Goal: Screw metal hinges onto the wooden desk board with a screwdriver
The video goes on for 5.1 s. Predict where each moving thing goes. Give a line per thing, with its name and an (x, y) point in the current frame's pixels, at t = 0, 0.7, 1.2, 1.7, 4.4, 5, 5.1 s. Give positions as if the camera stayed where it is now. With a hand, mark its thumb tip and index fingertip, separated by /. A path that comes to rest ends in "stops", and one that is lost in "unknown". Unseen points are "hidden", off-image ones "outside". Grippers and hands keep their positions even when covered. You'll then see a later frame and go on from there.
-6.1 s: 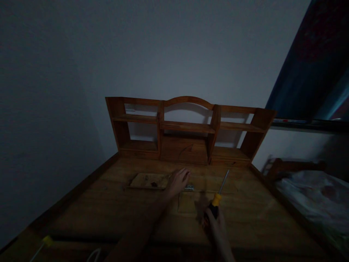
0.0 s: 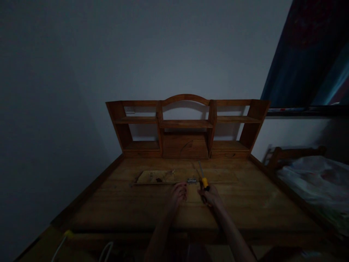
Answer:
left hand: (186, 186)/(186, 185) (185, 189)/(186, 185) (187, 190)/(187, 184) (188, 192)/(188, 183) (134, 175)/(131, 177) (189, 176)/(189, 173) (188, 177)/(188, 176)

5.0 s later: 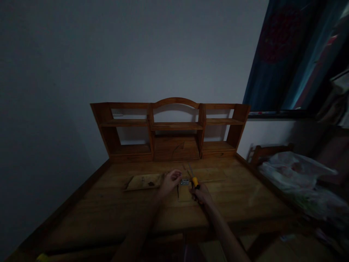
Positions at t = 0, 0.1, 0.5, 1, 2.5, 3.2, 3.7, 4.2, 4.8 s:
left hand: (182, 177)/(182, 175) (181, 179)/(181, 177) (181, 181)/(183, 180) (181, 183)/(184, 182) (182, 183)/(186, 183) (182, 184)/(182, 183) stops

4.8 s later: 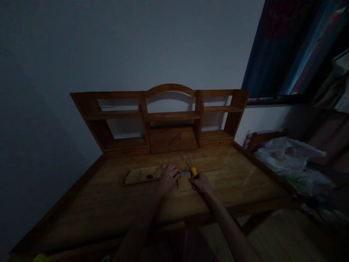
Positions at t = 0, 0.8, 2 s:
yellow and black screwdriver: (194, 171) (203, 171) (195, 173)
left hand: (181, 174)/(182, 174) (182, 175)/(181, 175) (168, 183)/(172, 183)
right hand: (190, 180)/(193, 177) (196, 176)/(198, 175) (194, 178)/(193, 176)

